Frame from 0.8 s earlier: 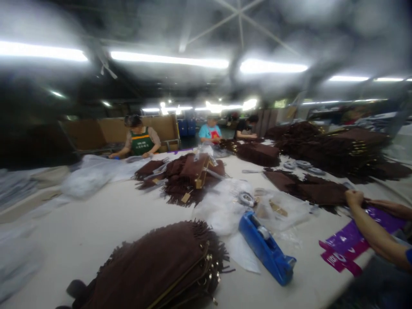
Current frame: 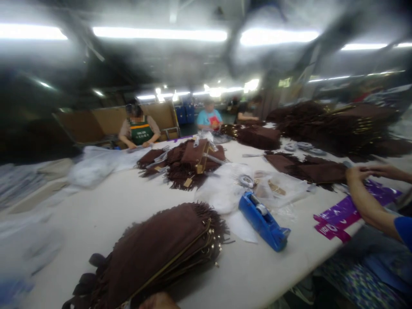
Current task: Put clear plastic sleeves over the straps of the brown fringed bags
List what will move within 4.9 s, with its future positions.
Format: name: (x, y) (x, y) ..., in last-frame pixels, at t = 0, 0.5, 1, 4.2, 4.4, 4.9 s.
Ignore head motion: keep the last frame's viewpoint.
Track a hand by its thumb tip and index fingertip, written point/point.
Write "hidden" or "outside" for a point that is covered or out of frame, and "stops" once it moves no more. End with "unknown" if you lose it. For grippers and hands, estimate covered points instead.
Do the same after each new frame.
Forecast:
long clear plastic sleeve: hidden hidden hidden hidden (156, 305) outside

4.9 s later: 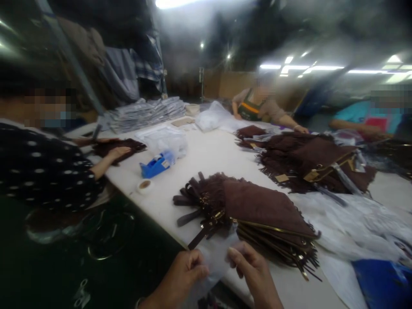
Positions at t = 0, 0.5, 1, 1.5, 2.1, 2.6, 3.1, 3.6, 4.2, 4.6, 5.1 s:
long clear plastic sleeve: (216, 260) (192, 265) (173, 281) (174, 268) (172, 263) (171, 265) (178, 258) (185, 259) (188, 253) (187, 244) (203, 235)
left hand: (211, 268)/(204, 274) (181, 287)/(177, 285) (164, 289)/(163, 304) (174, 262)/(173, 268) (169, 257)/(171, 264) (170, 257)/(170, 265) (175, 252)/(176, 261) (187, 250)/(189, 253) (190, 245)/(189, 249) (185, 241)/(183, 246) (207, 226)/(205, 229)
right hand: (232, 249)/(232, 262) (208, 247)/(209, 256) (187, 258)/(192, 269) (196, 244)/(199, 246) (191, 236)/(195, 244) (193, 238)/(195, 243) (192, 239)/(193, 247) (197, 239)/(197, 248) (214, 232)/(212, 228) (217, 220)/(215, 220) (220, 222)/(217, 227)

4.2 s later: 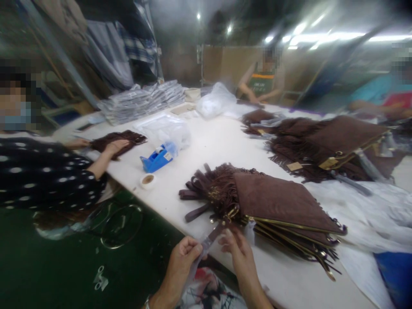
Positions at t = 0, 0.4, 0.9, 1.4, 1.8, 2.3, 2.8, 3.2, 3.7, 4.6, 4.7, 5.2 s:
brown fringed bag: (277, 202) (277, 201) (277, 200) (279, 200) (277, 195) (279, 193) (278, 202) (282, 201) stops
long clear plastic sleeve: (201, 253) (198, 244) (216, 235) (222, 229) (221, 227) (221, 228) (228, 225) (223, 224) (227, 221) (232, 222) (232, 220) (222, 231)
left hand: (202, 246)/(201, 249) (196, 241)/(195, 246) (219, 225)/(217, 228) (221, 224)/(218, 226) (221, 226)/(219, 227) (222, 226)/(220, 231) (226, 223)/(225, 228) (222, 221)/(216, 227) (227, 213)/(224, 219) (233, 211)/(231, 214) (233, 214)/(230, 215) (229, 215)/(225, 220)
right hand: (228, 231)/(225, 225) (230, 218)/(228, 217) (234, 221)/(230, 225) (233, 230)/(230, 232) (230, 211)/(218, 203) (227, 185)/(222, 183) (236, 237)/(233, 227) (237, 219)/(232, 224) (236, 218)/(233, 223) (240, 220)/(237, 222) (240, 220)/(238, 220) (237, 214)/(236, 230)

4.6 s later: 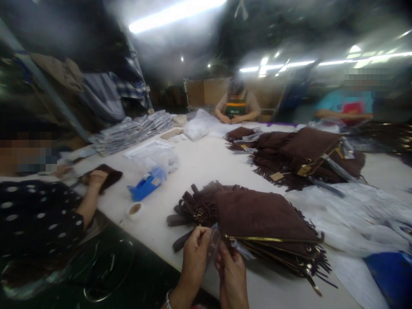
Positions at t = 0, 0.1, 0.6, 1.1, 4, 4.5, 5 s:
long clear plastic sleeve: (213, 245) (213, 242) (204, 257) (211, 247) hidden (205, 283) (199, 276)
right hand: (221, 242)/(221, 244) (220, 242)/(222, 242) (218, 235)/(219, 253) (216, 246)/(216, 246) outside (252, 288)/(244, 284) (221, 252)/(210, 252)

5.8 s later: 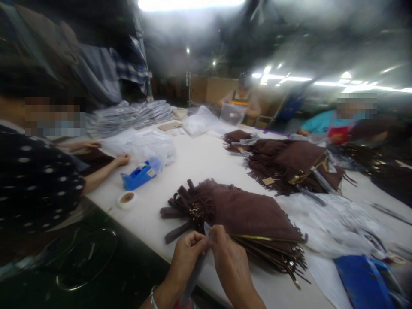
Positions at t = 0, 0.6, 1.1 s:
long clear plastic sleeve: (198, 264) (202, 259) (206, 245)
right hand: (216, 242)/(212, 236) (213, 246)/(213, 244) (210, 244)/(206, 246)

